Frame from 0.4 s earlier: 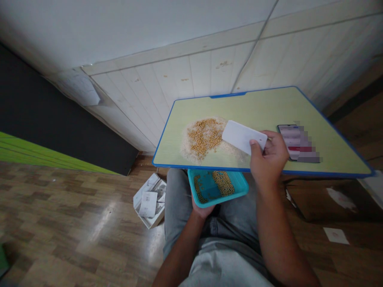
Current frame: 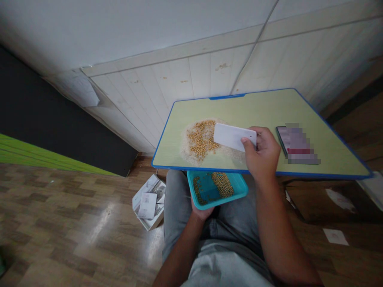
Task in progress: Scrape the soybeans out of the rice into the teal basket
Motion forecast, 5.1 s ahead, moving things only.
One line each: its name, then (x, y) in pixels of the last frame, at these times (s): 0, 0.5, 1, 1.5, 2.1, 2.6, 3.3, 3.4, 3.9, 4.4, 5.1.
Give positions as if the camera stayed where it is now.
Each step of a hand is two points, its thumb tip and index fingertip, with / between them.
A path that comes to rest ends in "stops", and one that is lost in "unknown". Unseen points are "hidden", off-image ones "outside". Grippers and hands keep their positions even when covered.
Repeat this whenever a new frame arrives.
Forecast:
white plastic scraper card: (235, 137) (231, 138) (229, 144) (237, 148) (236, 153) (234, 155) (229, 158) (232, 155) (240, 150) (236, 153) (230, 153)
right hand: (241, 140)/(244, 134) (238, 141)/(238, 135) (237, 144)/(236, 138) (246, 148)/(249, 144) (244, 153)/(247, 150) (242, 154)/(245, 151) (238, 156)/(241, 153) (241, 154)/(246, 152) (249, 152)/(254, 150) (244, 153)/(249, 151) (239, 153)/(242, 150)

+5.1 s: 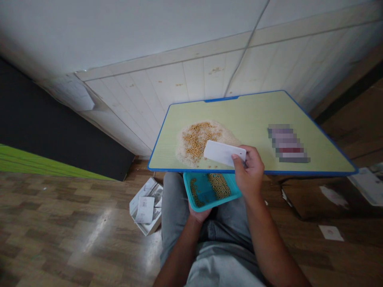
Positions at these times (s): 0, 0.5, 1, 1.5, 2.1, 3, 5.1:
white plastic scraper card: (224, 154) (220, 157) (218, 159) (218, 160) (217, 159) (216, 161) (225, 136)
right hand: (232, 154)/(235, 152) (228, 156)/(229, 153) (226, 157)/(228, 155) (225, 157)/(228, 155) (224, 157)/(227, 155) (224, 158)/(226, 156) (232, 137)/(232, 133)

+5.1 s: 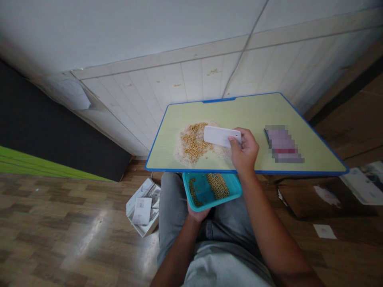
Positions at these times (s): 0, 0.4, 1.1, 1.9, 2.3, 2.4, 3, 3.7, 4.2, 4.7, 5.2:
white plastic scraper card: (222, 136) (219, 139) (220, 143) (219, 146) (218, 148) (217, 148) (220, 148) (219, 151) (218, 153) stops
right hand: (229, 138)/(229, 134) (226, 139)/(225, 135) (227, 140)/(227, 136) (226, 143)/(226, 139) (225, 144)/(224, 140) (224, 144)/(224, 141) (227, 144)/(228, 140) (226, 147)/(226, 143) (224, 148)/(225, 145) stops

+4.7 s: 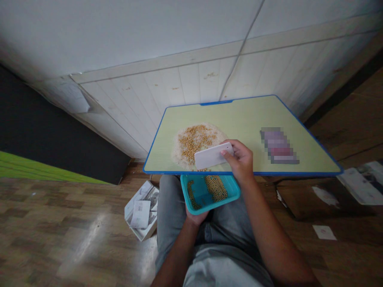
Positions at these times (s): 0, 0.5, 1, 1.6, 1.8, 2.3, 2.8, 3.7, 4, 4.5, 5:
white plastic scraper card: (214, 156) (214, 157) (217, 154) (228, 160) (227, 161) (226, 161) (225, 163) (225, 160) (234, 156) (228, 156) (227, 158)
right hand: (220, 151)/(220, 147) (220, 152)/(219, 148) (224, 149)/(225, 145) (236, 157)/(240, 155) (235, 157)/(239, 155) (233, 158)/(236, 156) (233, 160)/(235, 157) (233, 158)/(236, 155) (242, 155)/(247, 153) (236, 156)/(238, 153) (234, 156)/(238, 155)

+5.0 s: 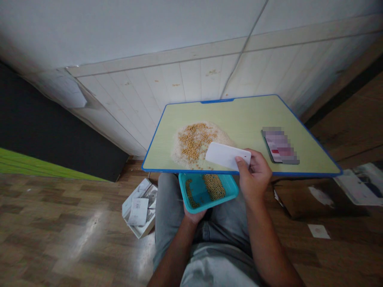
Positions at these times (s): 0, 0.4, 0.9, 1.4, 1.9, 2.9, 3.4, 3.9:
white plastic scraper card: (228, 157) (221, 160) (220, 162) (213, 161) (209, 162) (216, 162) (232, 150) (222, 148)
right hand: (236, 156)/(239, 154) (229, 158)/(232, 155) (228, 159)/(231, 156) (221, 159)/(222, 157) (216, 161)/(217, 158) (224, 161)/(226, 158) (240, 152)/(244, 150) (229, 151)/(230, 147)

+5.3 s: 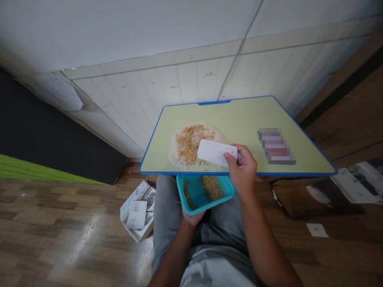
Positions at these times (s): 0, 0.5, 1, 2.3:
white plastic scraper card: (217, 153) (215, 157) (214, 160) (208, 161)
right hand: (224, 154)/(226, 150) (222, 156)/(225, 153) (221, 157)/(224, 154) (214, 159)/(215, 157)

